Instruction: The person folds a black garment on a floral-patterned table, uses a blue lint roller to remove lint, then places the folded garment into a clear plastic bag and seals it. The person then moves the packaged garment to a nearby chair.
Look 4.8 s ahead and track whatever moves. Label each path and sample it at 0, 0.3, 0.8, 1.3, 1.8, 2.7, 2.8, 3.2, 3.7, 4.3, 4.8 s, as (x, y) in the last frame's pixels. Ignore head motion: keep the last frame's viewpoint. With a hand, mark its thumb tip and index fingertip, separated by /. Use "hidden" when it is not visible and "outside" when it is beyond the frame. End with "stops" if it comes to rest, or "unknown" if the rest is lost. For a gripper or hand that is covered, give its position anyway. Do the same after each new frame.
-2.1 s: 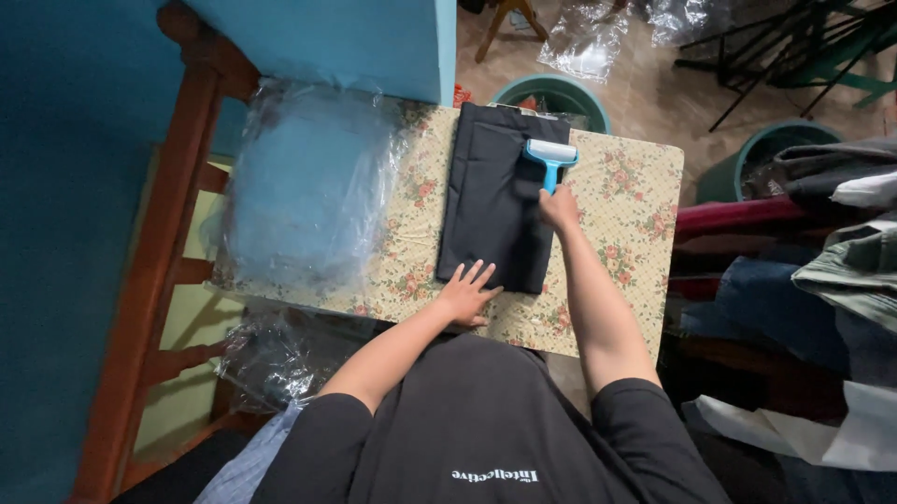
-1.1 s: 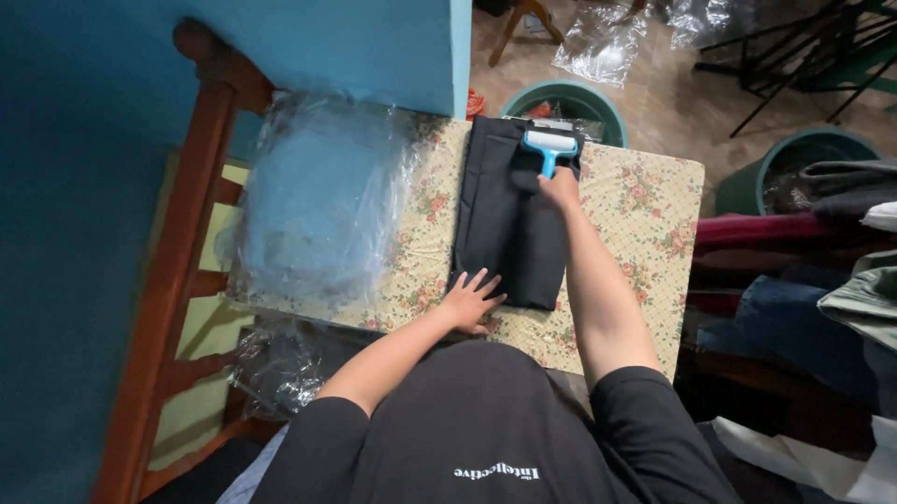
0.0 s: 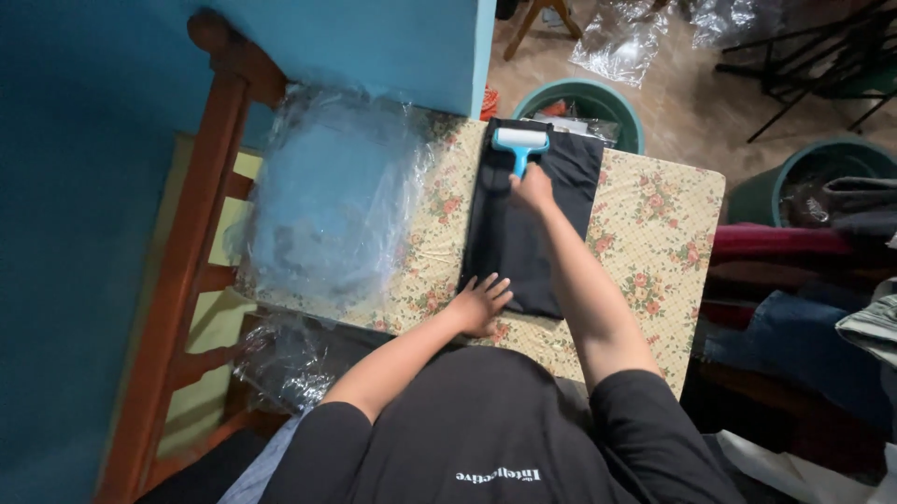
black garment with white panel: (528, 221) (528, 221) (528, 221) (528, 221) (530, 224) (519, 254) (517, 252) (517, 248) stops
blue lint roller: (520, 153) (491, 276) (520, 150) (604, 231) (631, 263) (631, 263) (631, 263) (631, 263) (631, 263) (627, 257) (547, 278)
left hand: (495, 332)/(509, 295) (488, 336)/(490, 313) (486, 330)/(502, 297) (491, 299)/(502, 290) (490, 295)/(493, 294) (476, 262)/(471, 248) (485, 269)/(478, 255) (473, 253)/(464, 241) (481, 258)/(474, 223) (473, 309)/(487, 278) (484, 312)/(505, 283)
right hand: (511, 176)/(523, 171) (484, 311)/(497, 289) (509, 173)/(518, 164) (588, 258)/(600, 247) (531, 326)/(549, 271) (557, 254)/(577, 240) (558, 257)/(573, 246) (560, 248)/(568, 238) (527, 275)/(547, 244) (611, 278)/(656, 266) (537, 302)/(547, 296)

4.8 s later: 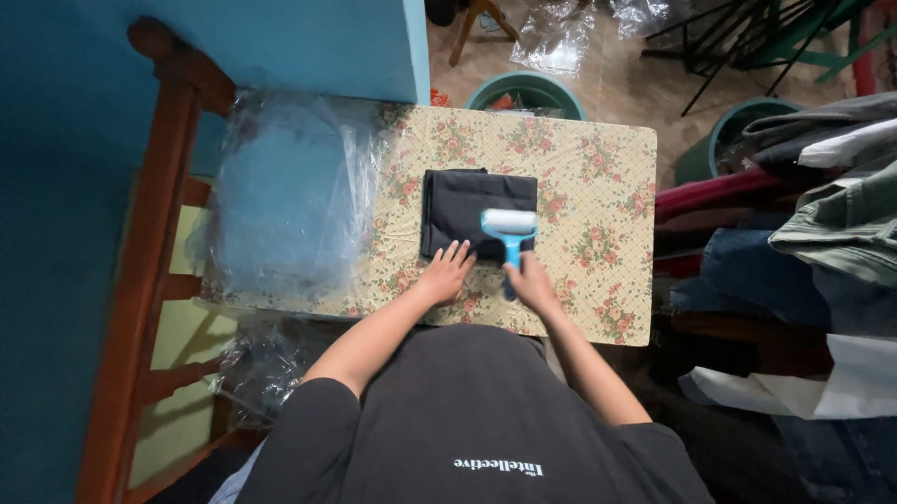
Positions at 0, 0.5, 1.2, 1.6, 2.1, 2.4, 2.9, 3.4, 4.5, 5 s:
black garment with white panel: (476, 217) (476, 217) (476, 217) (476, 217) (476, 217) (476, 217) (483, 215) (483, 220) (472, 201) (471, 199)
blue lint roller: (510, 239) (511, 200) (479, 204) (458, 228) (455, 181) (524, 184) (579, 221) (576, 223) (575, 226) (488, 240)
left hand: (457, 287)/(473, 255) (457, 282)/(479, 251) (453, 297)/(463, 261) (454, 302)/(459, 270) (452, 299)/(461, 256) (455, 283)/(459, 252) (445, 247)/(422, 230) (458, 215)/(461, 221) (421, 223)/(413, 207) (463, 277)/(471, 245)
right hand: (505, 265)/(514, 259) (503, 219)/(510, 214) (471, 225)/(478, 219) (453, 253)/(464, 249) (450, 200)/(458, 201) (517, 204)/(523, 205) (558, 238)/(590, 223) (475, 235)/(473, 209) (557, 247)/(583, 236) (477, 265)/(488, 261)

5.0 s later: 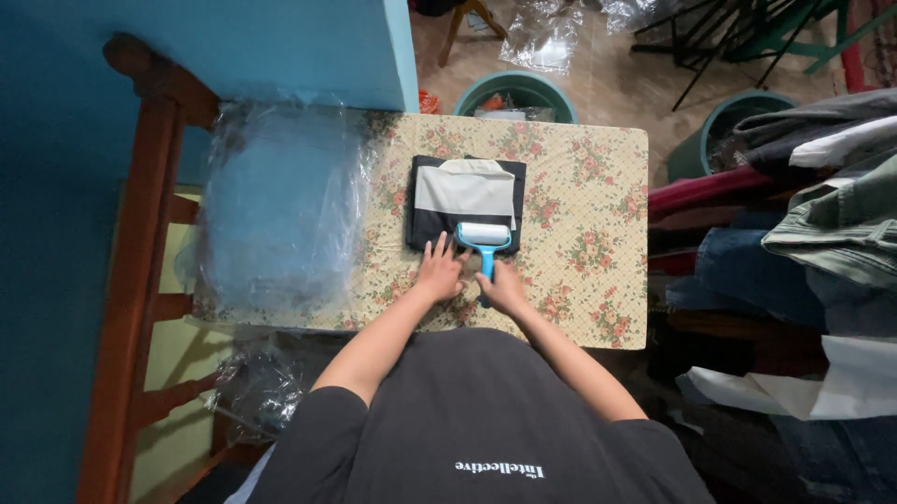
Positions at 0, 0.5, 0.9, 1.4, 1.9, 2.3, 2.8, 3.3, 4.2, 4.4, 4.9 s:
blue lint roller: (485, 248) (503, 198) (453, 217) (502, 181) (570, 222) stops
left hand: (462, 285)/(468, 253) (454, 281)/(463, 244) (448, 288)/(450, 258) (442, 268)/(445, 242) (425, 255)/(415, 232) (365, 270)/(360, 254) (304, 311)/(284, 294) (305, 310)/(294, 297) (301, 296)/(295, 294) (281, 290)/(279, 297) (270, 270)/(265, 279)
right hand: (475, 273)/(486, 269) (485, 221)/(502, 220) (444, 242)/(459, 241) (493, 206)/(506, 199) (545, 242)/(580, 225) (415, 267)/(411, 239) (313, 293)/(294, 267) (309, 294)/(288, 272) (308, 270)/(310, 270) (300, 276)/(303, 275) (285, 276)/(286, 276)

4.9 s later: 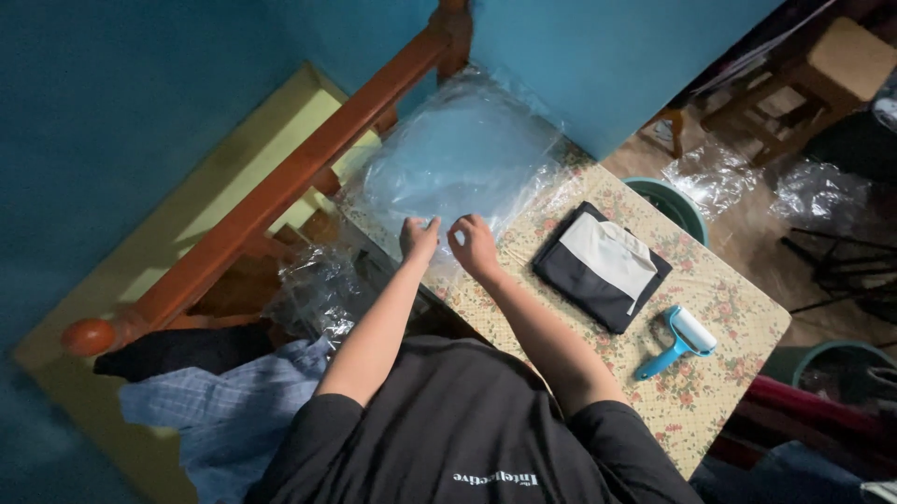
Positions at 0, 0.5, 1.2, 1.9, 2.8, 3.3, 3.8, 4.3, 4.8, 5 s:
black garment with white panel: (603, 267) (603, 267) (603, 267) (603, 267) (603, 267) (607, 272) (586, 296) (572, 299) (621, 317) (622, 318)
clear plastic bag: (462, 179) (479, 213) (538, 259) (594, 287) (611, 269) (579, 232) (568, 248) (569, 250) (602, 225) (620, 248)
left hand: (439, 220)/(425, 223) (453, 228)/(455, 232) (504, 227)/(501, 223) (430, 200)/(429, 204) (623, 309)/(630, 303) (595, 250)/(587, 257) (575, 276)/(571, 280) (577, 281)/(575, 285) (613, 255)/(610, 259) (644, 283)/(640, 288)
right hand: (450, 233)/(451, 233) (509, 232)/(522, 242) (591, 279)/(595, 281) (660, 308)/(658, 311) (638, 294)/(622, 302) (632, 311)/(679, 304) (619, 336)/(651, 327) (617, 304)/(640, 289) (639, 334)/(657, 322) (603, 337)/(646, 326)

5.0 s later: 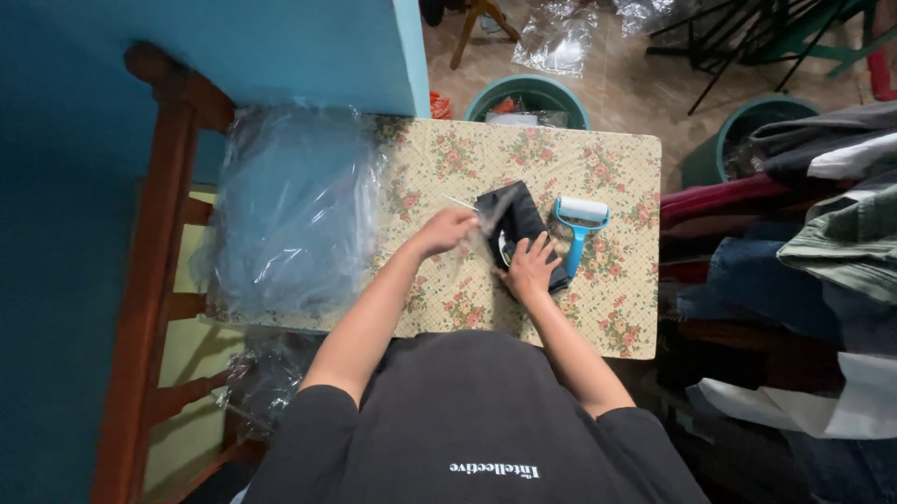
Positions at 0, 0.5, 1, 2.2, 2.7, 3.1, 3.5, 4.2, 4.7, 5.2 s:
black garment with white panel: (520, 237) (520, 238) (588, 206) (520, 233) (505, 253) (516, 254) (511, 258) (487, 253) (486, 245) (492, 246)
clear plastic bag: (442, 203) (476, 198) (464, 213) (443, 182) (458, 182) (482, 178) (483, 189) (482, 200) (487, 210) (486, 212)
left hand: (479, 219)/(484, 223) (495, 197)/(496, 197) (502, 230)/(503, 231) (472, 229)/(474, 231) (489, 202)/(498, 193) (516, 225)/(525, 219) (517, 225)/(506, 201) (497, 240)/(486, 242) (475, 241)/(456, 242) (485, 241)/(469, 243)
right hand: (499, 275)/(527, 241) (523, 262)/(539, 244) (580, 225)/(585, 213) (521, 259)/(526, 242) (523, 275)/(514, 247) (516, 268)/(522, 251) (508, 264)/(523, 236) (488, 261)/(491, 232) (477, 310)/(502, 254) (498, 287)/(493, 267)

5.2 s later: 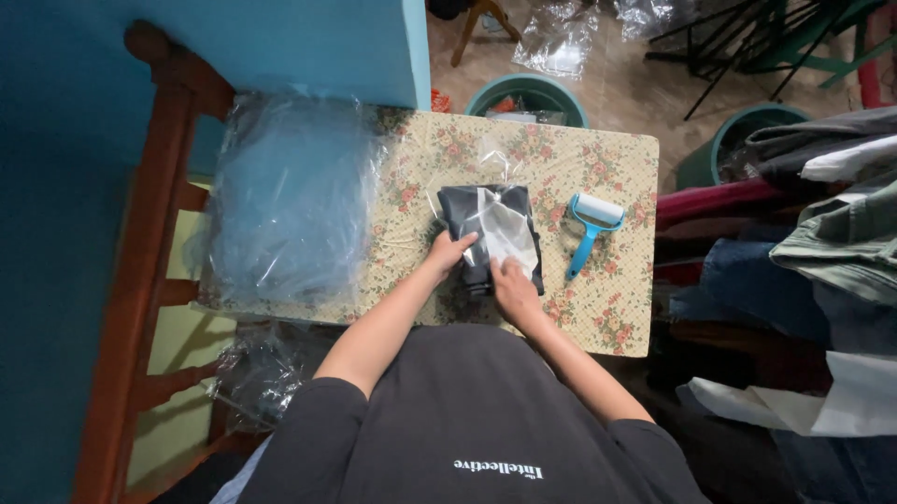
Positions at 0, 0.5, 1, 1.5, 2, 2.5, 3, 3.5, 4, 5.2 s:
black garment with white panel: (491, 239) (490, 244) (492, 245) (482, 215) (476, 205) (473, 199) (476, 194) (499, 196) (484, 201) (482, 202)
left hand: (484, 232)/(468, 234) (484, 238)/(472, 237) (469, 244)/(452, 241) (466, 255)/(453, 245) (466, 264)/(447, 244) (453, 260)/(441, 247) (442, 220)/(421, 183) (435, 170)/(441, 163) (435, 225)/(443, 197) (433, 264)/(442, 258)
right hand: (496, 278)/(491, 259) (486, 238)/(500, 222) (466, 293)/(488, 251) (500, 247)/(485, 226) (493, 261)/(487, 236) (519, 249)/(536, 235) (539, 232)/(533, 201) (573, 185)/(569, 169) (552, 217)/(548, 214) (531, 251)/(525, 252)

